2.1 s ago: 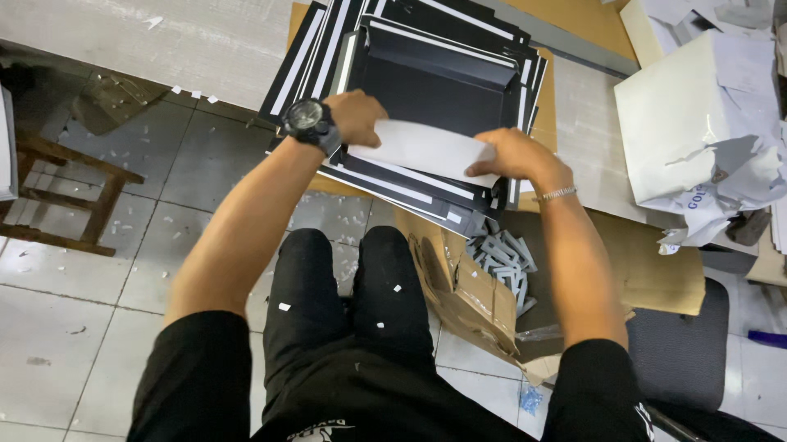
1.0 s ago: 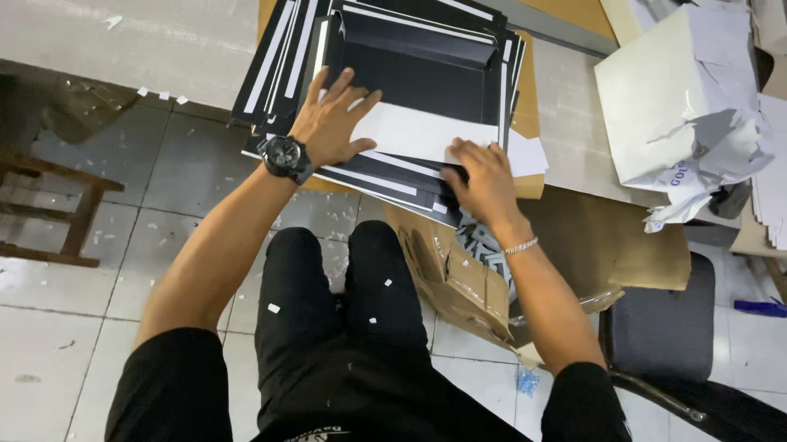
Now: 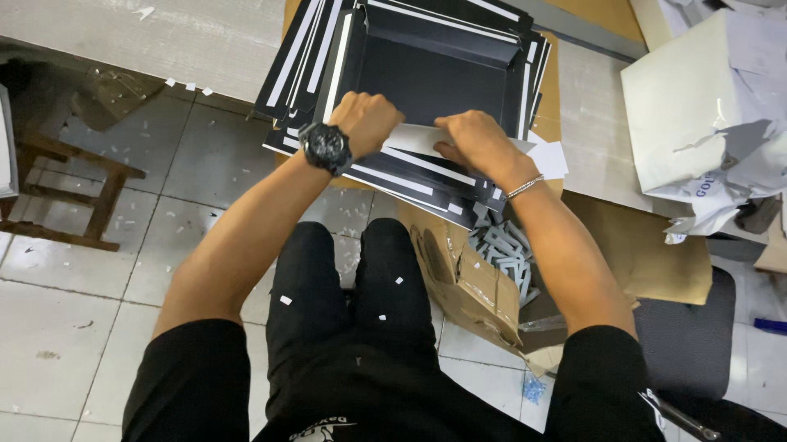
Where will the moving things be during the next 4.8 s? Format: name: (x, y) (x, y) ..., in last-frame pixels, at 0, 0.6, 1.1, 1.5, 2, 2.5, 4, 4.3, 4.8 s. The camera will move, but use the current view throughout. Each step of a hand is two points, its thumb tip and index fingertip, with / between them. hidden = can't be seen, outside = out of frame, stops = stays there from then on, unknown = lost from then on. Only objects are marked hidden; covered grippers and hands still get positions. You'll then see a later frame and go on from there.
left hand: (380, 133)/(383, 129) (385, 135)/(389, 137) (380, 126)/(385, 134) (382, 150)/(396, 139) (363, 170)/(392, 139) (356, 176)/(392, 140) (380, 138)/(396, 115) (403, 148)/(411, 122) (383, 138)/(401, 117)
right hand: (438, 148)/(436, 132) (447, 149)/(448, 145) (474, 152)/(474, 152) (471, 175)/(463, 154) (365, 176)/(390, 131) (473, 179)/(483, 148) (416, 167)/(431, 127) (401, 162)/(432, 131) (454, 163)/(476, 130)

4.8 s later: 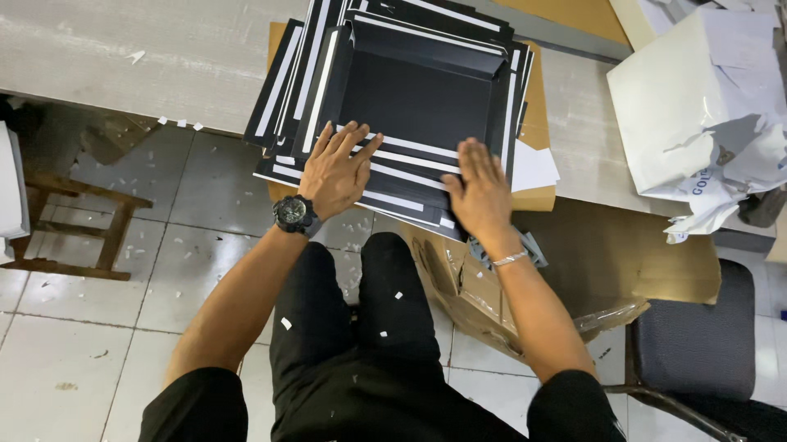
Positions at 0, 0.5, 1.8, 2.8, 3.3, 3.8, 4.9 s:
black and white cardboard box blank: (416, 98) (420, 108) (261, 148) (156, 365) (203, 348) (171, 356) (147, 394)
left hand: (367, 159)/(383, 137) (329, 144)/(311, 137) (223, 217)/(158, 202) (119, 305)/(121, 279) (169, 297)/(171, 267) (163, 290)/(158, 252) (196, 373)/(199, 353)
right hand: (441, 177)/(459, 144) (499, 174)/(511, 172) (361, 190)/(363, 179) (120, 307)/(119, 302) (176, 276)/(176, 276) (278, 253)/(283, 259) (230, 366)/(233, 352)

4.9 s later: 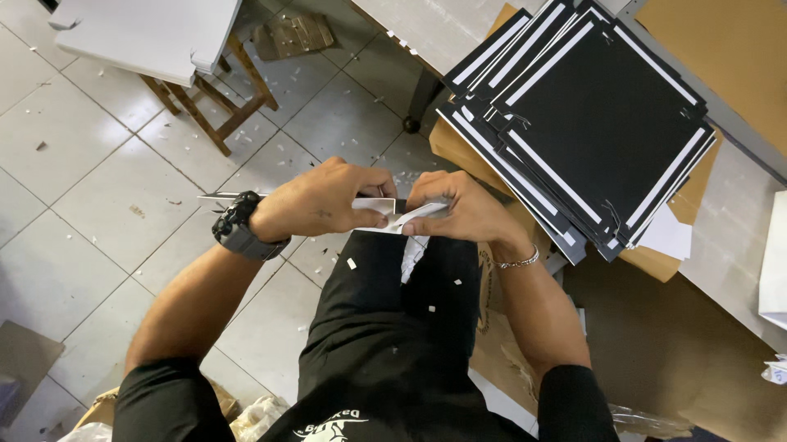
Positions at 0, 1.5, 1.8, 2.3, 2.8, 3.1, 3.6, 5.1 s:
black and white cardboard box blank: (338, 215) (339, 228) (374, 209) (370, 191) (346, 203) (358, 198) (366, 196) (403, 228)
left hand: (387, 219)/(389, 207) (398, 242)/(401, 217) (354, 204)/(358, 173) (252, 201)/(250, 105) (374, 187)/(351, 167) (373, 180)/(346, 167) (385, 176)/(354, 163) (386, 228)/(384, 214)
right hand: (402, 232)/(407, 223) (404, 252)/(408, 240) (449, 212)/(452, 166) (439, 168)/(436, 166) (409, 164)/(422, 154) (392, 167)/(385, 168) (396, 159)/(392, 163) (418, 206)/(426, 208)

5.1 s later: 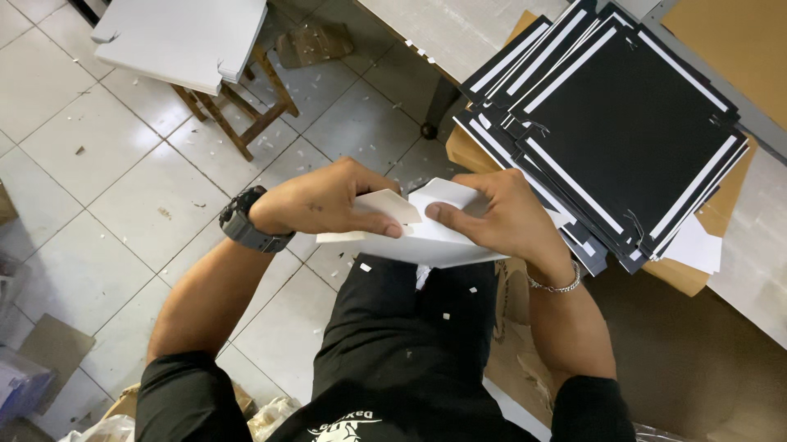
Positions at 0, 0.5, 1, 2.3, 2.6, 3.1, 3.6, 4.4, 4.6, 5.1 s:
black and white cardboard box blank: (418, 233) (450, 235) (466, 229) (402, 194) (384, 209) (391, 231) (392, 211) (393, 206) (380, 225) (371, 229)
left hand: (401, 233)/(399, 220) (408, 263)/(398, 249) (407, 246)/(406, 236) (347, 186)/(322, 111) (409, 180)/(386, 177) (409, 193)/(390, 195) (409, 189)/(411, 184) (378, 193)/(395, 188) (384, 210)/(398, 200) (396, 238)/(405, 236)
right hand: (434, 212)/(441, 215) (427, 236)/(437, 237) (429, 234)/(439, 230) (459, 186)/(465, 187) (471, 151)/(491, 129) (428, 184)/(428, 177) (425, 176)/(427, 175) (419, 202)/(416, 190) (418, 226)/(420, 222) (420, 251)/(415, 242)

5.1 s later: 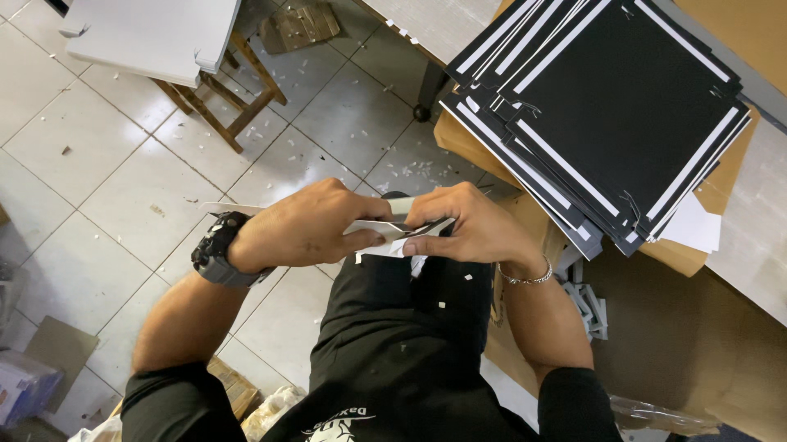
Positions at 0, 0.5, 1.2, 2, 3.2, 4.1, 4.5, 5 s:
black and white cardboard box blank: (350, 227) (336, 218) (372, 211) (388, 193) (386, 224) (377, 215) (406, 209) (401, 220)
left hand: (376, 237)/(388, 233) (385, 233)/(387, 221) (354, 205)/(353, 180) (292, 186)/(310, 161) (399, 199)/(379, 185) (387, 187)/(374, 180) (369, 198)/(375, 189) (375, 187)/(378, 188)
right hand: (403, 248)/(397, 239) (413, 246)/(416, 238) (443, 193)/(449, 160) (466, 167)/(464, 155) (405, 190)/(403, 190) (422, 177)/(427, 175) (436, 183)/(416, 172) (416, 183)/(422, 184)

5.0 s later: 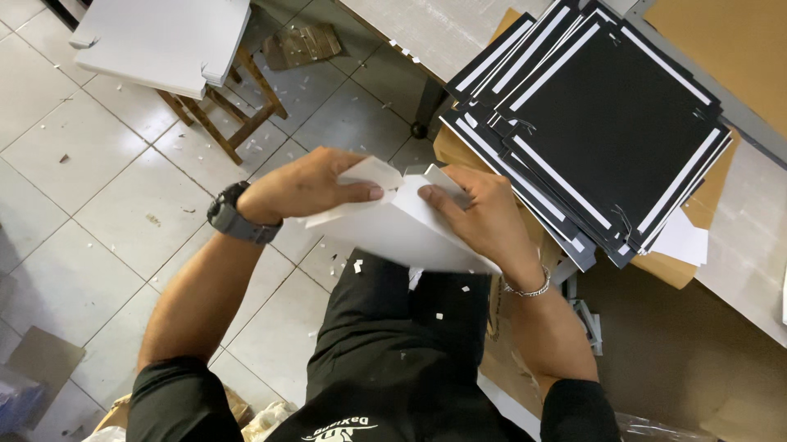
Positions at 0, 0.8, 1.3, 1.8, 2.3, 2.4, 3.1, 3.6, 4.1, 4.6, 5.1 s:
black and white cardboard box blank: (406, 223) (443, 218) (443, 212) (432, 208) (427, 211) (428, 208) (382, 222) (386, 240) (384, 231) (388, 235) (378, 219)
left hand: (382, 190)/(384, 192) (393, 234)/(395, 221) (394, 248)/(393, 234) (391, 248)/(387, 237) (383, 225)/(374, 213) (380, 221)/(372, 212) (386, 183)/(391, 164) (406, 195)/(410, 177) (409, 194)/(412, 172) (401, 206)/(400, 184) (405, 198)/(422, 181)
right hand: (422, 188)/(426, 189) (415, 209)/(426, 211) (410, 219)/(419, 222) (405, 225)/(412, 229) (390, 205)/(399, 207) (389, 201)/(397, 204) (449, 164)/(452, 158) (425, 164)/(429, 169) (454, 172)/(459, 180) (465, 170)/(444, 165) (428, 192)/(424, 167)

